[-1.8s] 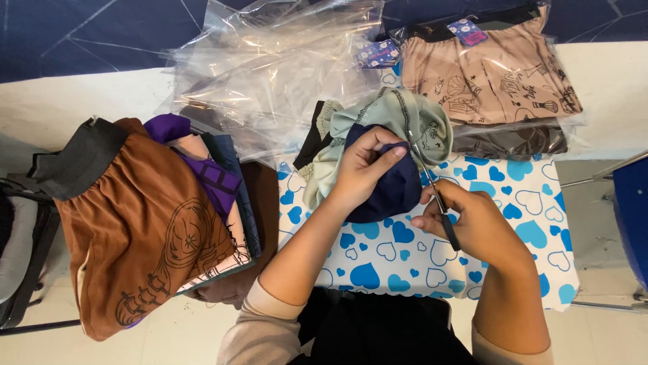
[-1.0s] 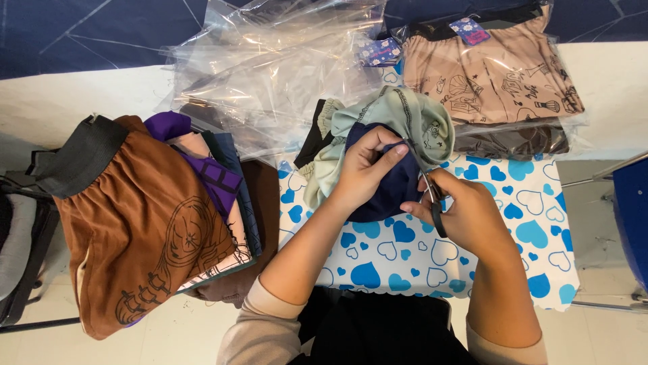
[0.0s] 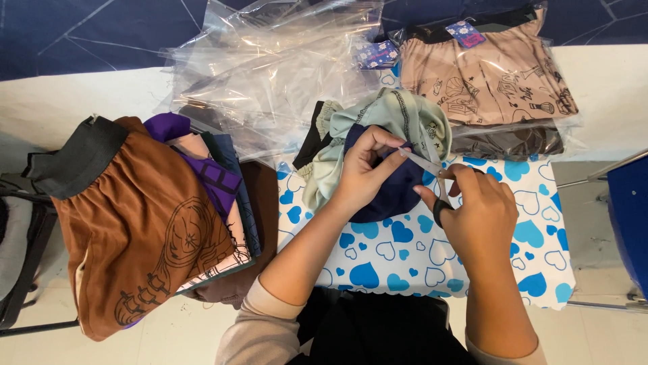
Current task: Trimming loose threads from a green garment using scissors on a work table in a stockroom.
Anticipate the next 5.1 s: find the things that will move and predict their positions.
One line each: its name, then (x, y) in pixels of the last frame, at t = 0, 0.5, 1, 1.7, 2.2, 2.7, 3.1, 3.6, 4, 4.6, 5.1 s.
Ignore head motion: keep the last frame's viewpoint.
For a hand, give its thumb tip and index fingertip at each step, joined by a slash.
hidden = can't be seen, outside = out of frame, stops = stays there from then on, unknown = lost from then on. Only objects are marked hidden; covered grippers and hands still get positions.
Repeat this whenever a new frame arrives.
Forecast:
black-handled scissors: (437, 177) (435, 178) (434, 180) (436, 185) (432, 181) (429, 181) (429, 180) (424, 179) (423, 175) (446, 188) (430, 182)
left hand: (403, 152)/(399, 146) (402, 153)/(398, 150) (402, 152)/(398, 148) (411, 157)/(412, 150) (402, 151)/(404, 147) (400, 152)/(399, 147) (405, 154)/(407, 148) (405, 153)/(402, 150) stops
right hand: (422, 189)/(449, 173) (420, 190)/(441, 176) (425, 195)/(441, 184) (416, 211)/(432, 193) (414, 202)/(434, 190) (412, 196)/(434, 192) (403, 202)/(431, 184) (401, 198)/(428, 185) (402, 197)/(430, 189) (412, 200)/(434, 192) (406, 208)/(431, 193)

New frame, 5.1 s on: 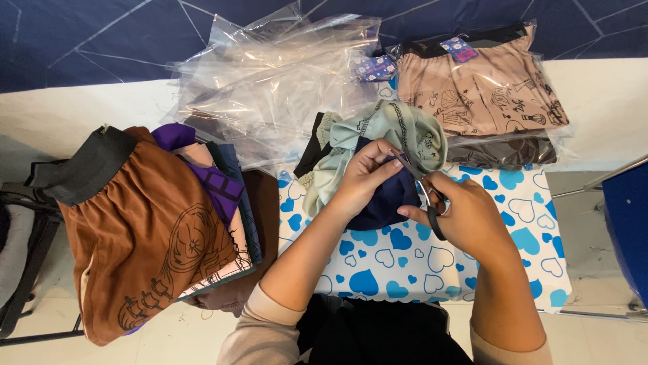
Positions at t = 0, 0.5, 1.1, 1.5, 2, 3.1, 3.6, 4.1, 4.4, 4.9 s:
black-handled scissors: (426, 190) (418, 190) (417, 184) (460, 197) (535, 194) (497, 217) (438, 173) (619, 274) (475, 230) (454, 221)
left hand: (400, 160)/(399, 156) (396, 157)/(393, 155) (393, 154)/(392, 151) (392, 152)/(393, 150) (391, 153)/(392, 152) (361, 272)/(360, 268) (359, 264)/(358, 259) (356, 264)/(352, 263) (360, 262)/(348, 272) (354, 261)/(349, 264)
right hand: (404, 215)/(427, 200) (396, 206)/(420, 199) (399, 199)/(427, 203) (427, 189)/(439, 194) (500, 180)/(512, 175) (456, 203)/(472, 201) (428, 161)/(437, 147) (634, 236)/(621, 231) (448, 224)/(463, 222) (418, 217)/(436, 217)

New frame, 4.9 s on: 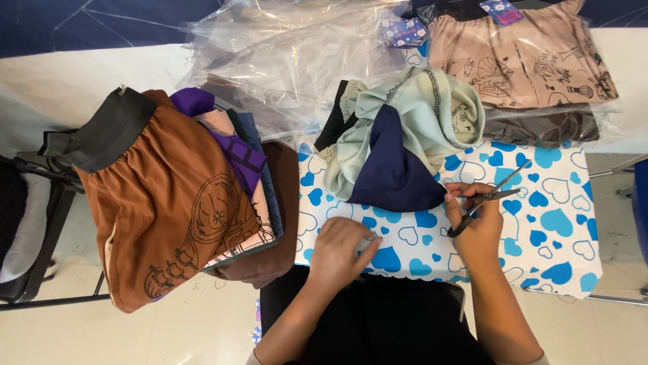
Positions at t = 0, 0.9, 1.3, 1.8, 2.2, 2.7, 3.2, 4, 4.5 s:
black-handled scissors: (485, 199) (489, 199) (489, 197) (496, 212) (410, 261) (404, 267) (394, 254) (391, 246) (388, 243)
left hand: (377, 237)/(371, 240) (383, 210)/(380, 201) (381, 202)/(381, 201) (381, 205)/(383, 206) (379, 209)/(379, 205) (376, 208)/(377, 205) stops
right hand: (445, 194)/(465, 194) (451, 198)/(468, 195) (450, 198)/(466, 194) (451, 203)/(467, 201) (390, 270)/(391, 282) (388, 281)/(390, 293) (377, 265)/(380, 280) (376, 254)/(378, 267) (372, 259)/(378, 269)

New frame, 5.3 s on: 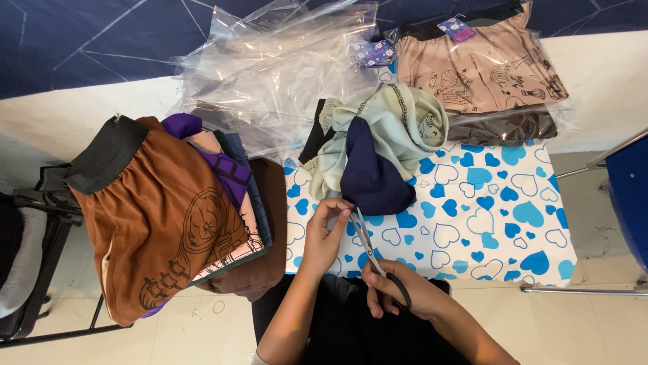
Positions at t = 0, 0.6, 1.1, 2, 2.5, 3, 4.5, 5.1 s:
black-handled scissors: (375, 260) (367, 237) (471, 224) (472, 215) (475, 214) (475, 215) (429, 206) (504, 195)
pale green garment with navy panel: (376, 145) (375, 146) (375, 147) (381, 147) (368, 160) stops
left hand: (346, 210)/(348, 209) (353, 214)/(355, 213) (328, 236)/(330, 238) (365, 175)/(343, 160) (281, 205)/(295, 208) (281, 205)/(297, 207) (278, 213)/(293, 219) (278, 213)/(289, 219)
right hand: (362, 273)/(368, 286) (354, 244)/(360, 260) (448, 238)/(437, 244) (439, 223)/(442, 224) (440, 222)/(444, 224) (441, 223)/(444, 225) (412, 196)/(429, 188) (501, 195)/(503, 176)

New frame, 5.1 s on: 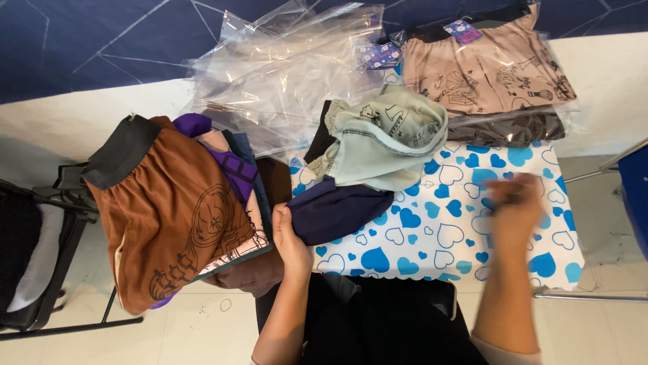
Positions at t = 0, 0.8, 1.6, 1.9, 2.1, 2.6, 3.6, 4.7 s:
black-handled scissors: (509, 195) (533, 202) (533, 195) (531, 195) (530, 193) (468, 224) (389, 213) (392, 212)
left hand: (284, 210)/(294, 216) (439, 162)/(434, 134) (350, 238)/(350, 240) (363, 232)/(365, 221) (367, 191)/(367, 173) (360, 168)/(359, 167) (376, 190)/(376, 196) (375, 192)/(376, 197)
right hand: (506, 194)/(508, 176) (497, 192)/(503, 190) (494, 191)/(498, 187) (492, 190)/(496, 188) (490, 189)/(495, 187) (433, 222)/(459, 201) (389, 239)/(399, 209) (381, 237)/(398, 207)

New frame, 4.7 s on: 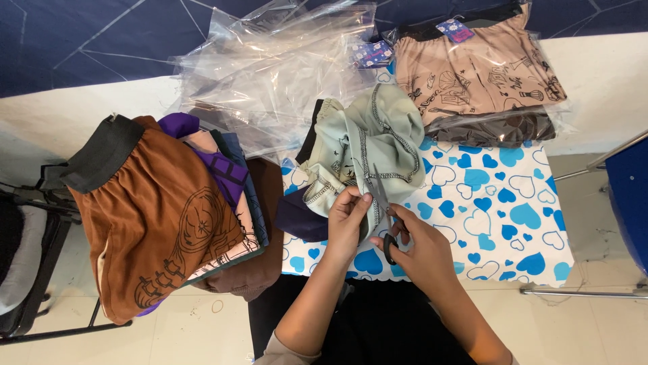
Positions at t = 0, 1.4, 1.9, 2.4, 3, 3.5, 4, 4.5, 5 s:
black-handled scissors: (385, 214) (385, 222) (385, 218) (384, 219) (396, 237) (384, 217) stops
left hand: (368, 193)/(369, 199) (372, 195)/(371, 200) (371, 195)/(371, 201) (371, 194)/(370, 200) (373, 194)/(373, 201) (375, 198)/(373, 202) (374, 200)/(371, 206) (374, 200)/(372, 205) (378, 204)/(371, 209)
right hand: (374, 240)/(391, 209) (373, 247)/(389, 223) (375, 241)/(390, 222) (370, 239)/(387, 223) (370, 245)/(386, 224) (369, 237)/(385, 222) stops

